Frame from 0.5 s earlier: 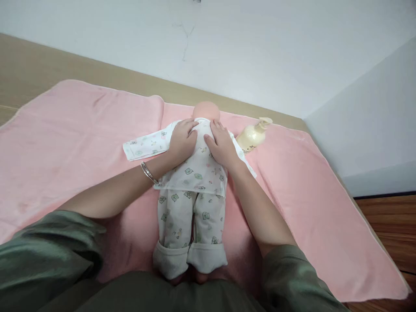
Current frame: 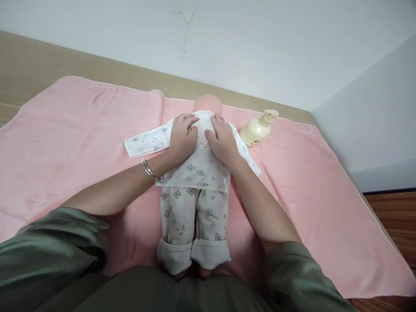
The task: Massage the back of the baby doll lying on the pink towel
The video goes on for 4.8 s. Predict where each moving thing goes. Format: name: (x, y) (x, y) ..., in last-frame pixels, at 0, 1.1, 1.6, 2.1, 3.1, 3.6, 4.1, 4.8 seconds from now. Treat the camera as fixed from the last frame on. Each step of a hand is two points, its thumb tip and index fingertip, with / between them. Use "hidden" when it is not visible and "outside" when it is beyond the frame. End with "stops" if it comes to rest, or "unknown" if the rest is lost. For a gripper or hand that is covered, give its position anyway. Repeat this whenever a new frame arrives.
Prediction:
left hand: (192, 128)/(199, 120) (198, 125)/(201, 118) (199, 125)/(196, 116) (201, 132)/(203, 123) (204, 137)/(205, 124) (196, 129)/(195, 118) (199, 131)/(198, 120) (200, 132)/(201, 120)
right hand: (207, 131)/(208, 116) (205, 133)/(206, 118) (200, 139)/(210, 126) (206, 133)/(214, 123) unknown

